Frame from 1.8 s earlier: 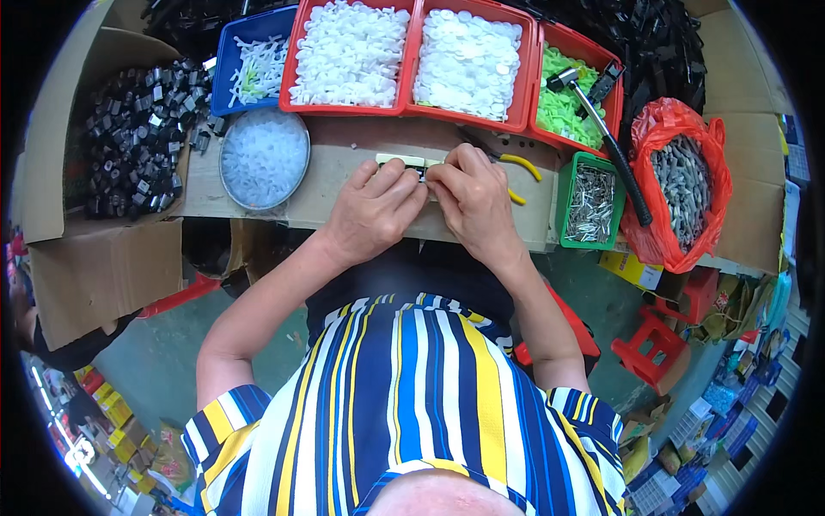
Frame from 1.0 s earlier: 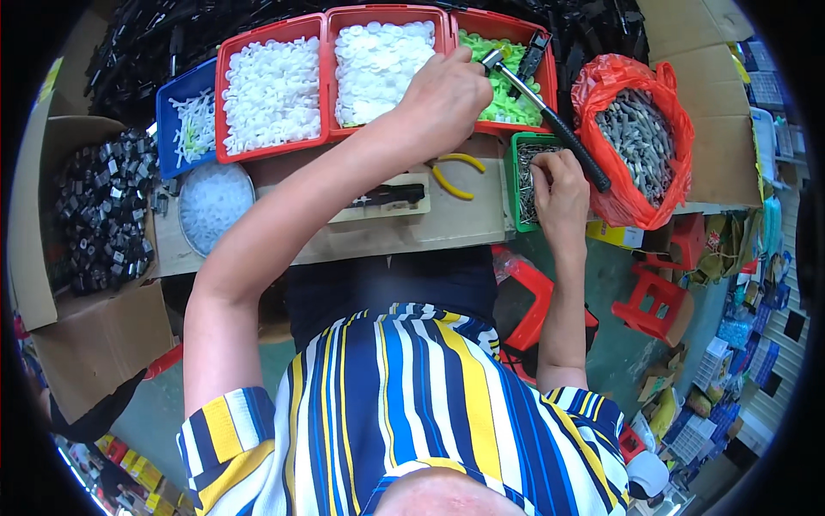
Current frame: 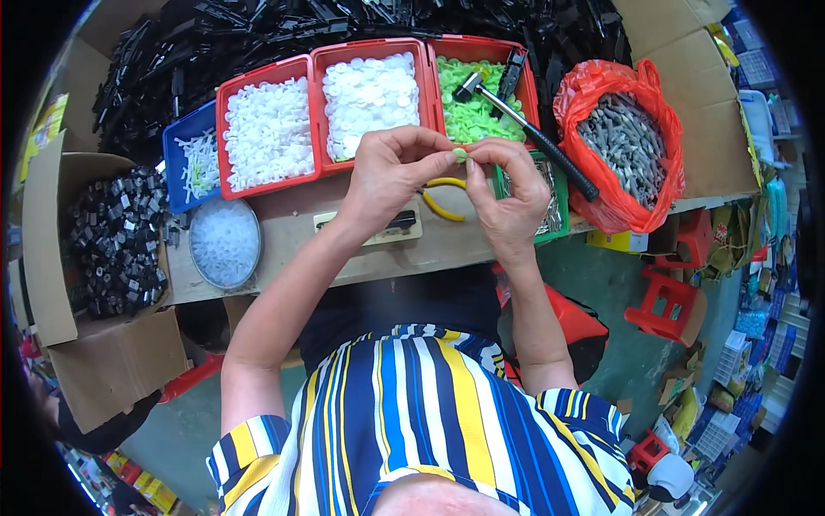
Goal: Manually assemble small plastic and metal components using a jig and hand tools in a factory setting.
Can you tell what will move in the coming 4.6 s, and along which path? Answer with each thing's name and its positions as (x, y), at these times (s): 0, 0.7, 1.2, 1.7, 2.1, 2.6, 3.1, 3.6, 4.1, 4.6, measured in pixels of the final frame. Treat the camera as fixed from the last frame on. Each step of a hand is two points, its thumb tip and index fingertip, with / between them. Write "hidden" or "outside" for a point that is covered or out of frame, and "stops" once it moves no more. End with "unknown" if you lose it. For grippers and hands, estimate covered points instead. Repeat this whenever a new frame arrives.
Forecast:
small green plastic gear: (459, 154) (447, 161) (432, 168) (427, 177) (411, 196) (370, 218) (363, 222) hidden hidden hidden
thin metal axle pin: (467, 156) (452, 166) (438, 173) (431, 178) (418, 195) (376, 219) (369, 224) hidden hidden hidden
left hand: (451, 154)/(453, 147) (442, 172)/(441, 159) unknown
right hand: (472, 165)/(478, 155) (457, 176)/(464, 166) (443, 182)/(446, 170) (439, 192)/(444, 175) (418, 203)/(419, 189) (389, 223)/(384, 212) (386, 225)/(381, 218) (387, 228)/(380, 218) (585, 147)/(591, 138) (599, 135)/(604, 126)

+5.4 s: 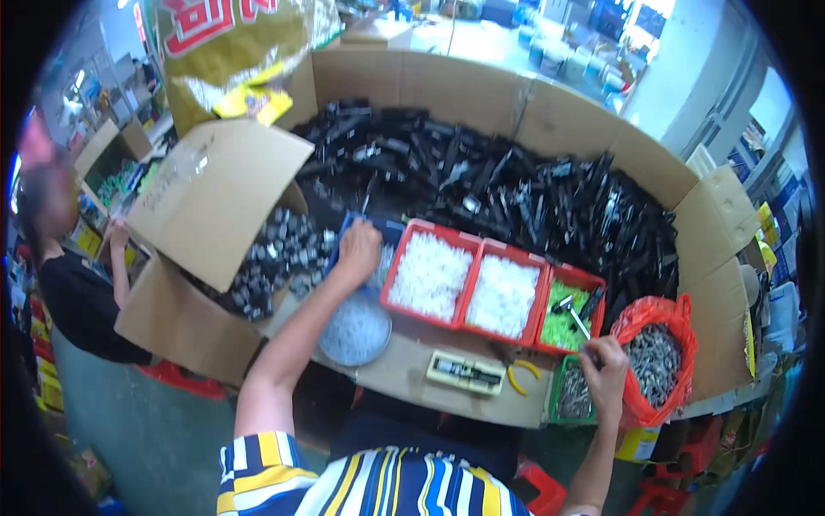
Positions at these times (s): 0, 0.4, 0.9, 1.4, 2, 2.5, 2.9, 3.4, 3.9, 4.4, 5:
black plastic housing cover: (589, 307) (589, 307) (589, 307) (589, 307) (589, 307) (589, 307) (589, 307) (589, 307) (589, 307) (589, 307) (588, 280)
grey lever part: (583, 348) (573, 350) (541, 342) (490, 348) (430, 338) (457, 351) (491, 362) stops
small white plastic link: hidden (370, 235) (341, 302) (357, 295) (406, 321) (435, 338) (459, 353) (469, 364) (474, 371) hidden hidden
left hand: (372, 245)/(373, 244) (368, 240)/(364, 240) (346, 306)/(342, 302) (350, 303)/(347, 297) (399, 330)/(397, 320) (426, 348)/(428, 337) (447, 353)/(451, 336) (465, 370)/(469, 358) (469, 375)/(472, 369) (465, 373)/(466, 365) (472, 359)/(474, 350)
right hand: (585, 355)/(589, 348) (571, 353)/(575, 346) (549, 348)/(551, 338) (497, 354)/(495, 341) (443, 341)/(436, 339) (469, 349)/(459, 350) (502, 364)/(501, 364) (492, 371)/(494, 371) (493, 380)/(503, 373) (581, 320)/(589, 322) (587, 293)/(596, 293)

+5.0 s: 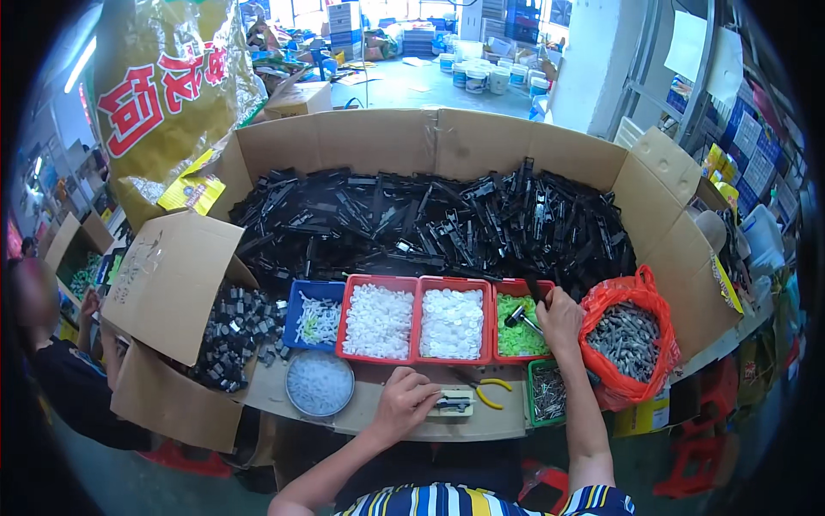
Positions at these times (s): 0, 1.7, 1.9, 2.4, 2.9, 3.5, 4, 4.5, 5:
small hammer with black handle: (539, 330) (539, 330) (539, 330) (557, 347) (513, 414) (501, 428) (500, 419) (467, 413) (480, 411)
black plastic housing cover: (536, 292) (426, 400) (441, 402) stops
left hand: (439, 396)/(438, 388) (410, 397)/(405, 378) (443, 428)/(435, 385) (448, 440)/(440, 390) (451, 443)/(438, 390) (453, 443)/(441, 390) (456, 448)/(449, 413) (455, 446)/(446, 417) (427, 433)/(421, 408)
right hand: (541, 304)/(550, 301) (445, 411)/(447, 392) (505, 351)/(513, 335) (542, 331)/(549, 328) (498, 416)/(498, 391) (486, 426)/(484, 404) (474, 413)/(478, 392) (446, 409)/(461, 405) (462, 404)/(476, 402)

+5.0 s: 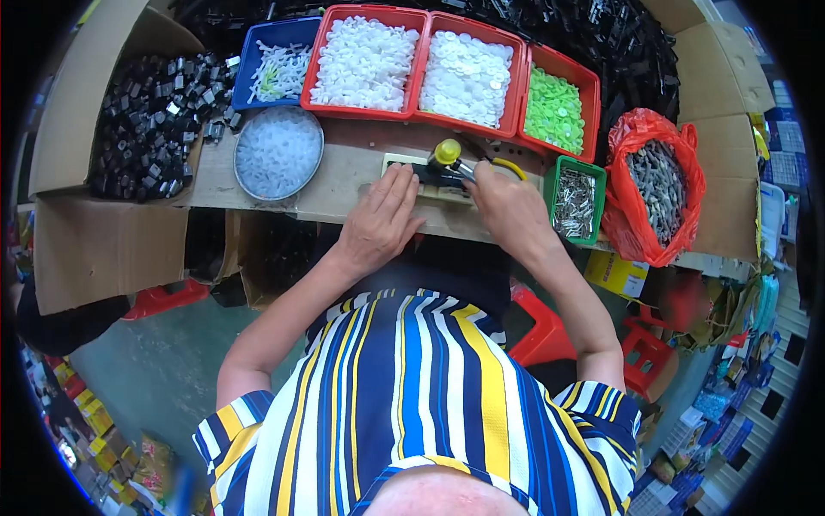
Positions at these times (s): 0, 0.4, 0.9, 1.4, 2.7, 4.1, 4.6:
small hammer with black handle: (500, 197) (514, 220) (537, 217) (589, 152) stops
yellow-handled pliers: (494, 161) (494, 161) (494, 161) (494, 161) (486, 191) (507, 214) (504, 222)
black plastic housing base: (429, 178) (429, 178) (429, 178) (452, 178) (435, 179) (463, 194) (466, 198)
black plastic housing cover: (429, 174) (429, 174) (429, 174) (456, 174) (439, 174) (469, 190) (472, 194)
left hand: (413, 219)/(411, 182) (420, 212)/(420, 170) (436, 215)/(435, 171) (423, 192)/(440, 164) (447, 192)/(436, 185) (464, 218)/(438, 213) (463, 220)/(443, 225)
right hand: (467, 184)/(486, 185) (476, 203)/(491, 203) (515, 210)/(524, 211) (565, 135)/(572, 133) (490, 217)/(489, 209) (510, 237)/(512, 235) (511, 242)/(509, 235)

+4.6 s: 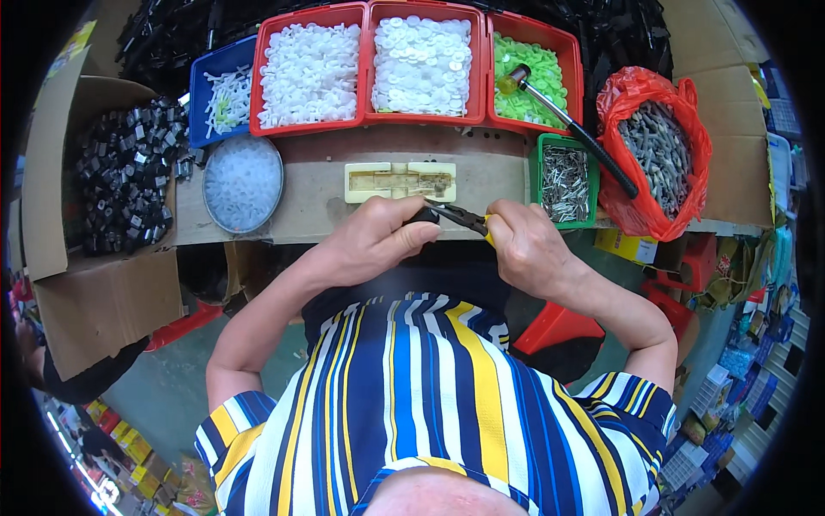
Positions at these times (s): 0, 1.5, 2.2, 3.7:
yellow-handled pliers: (480, 226) (463, 179) (461, 153) (461, 153)
left hand: (436, 227)/(419, 232) (338, 265)/(323, 259) (194, 182)/(189, 170) (190, 191)/(183, 189)
right hand: (499, 238)/(495, 232) (477, 202)/(471, 182) (414, 34)/(411, 27) (425, 67)/(428, 58)

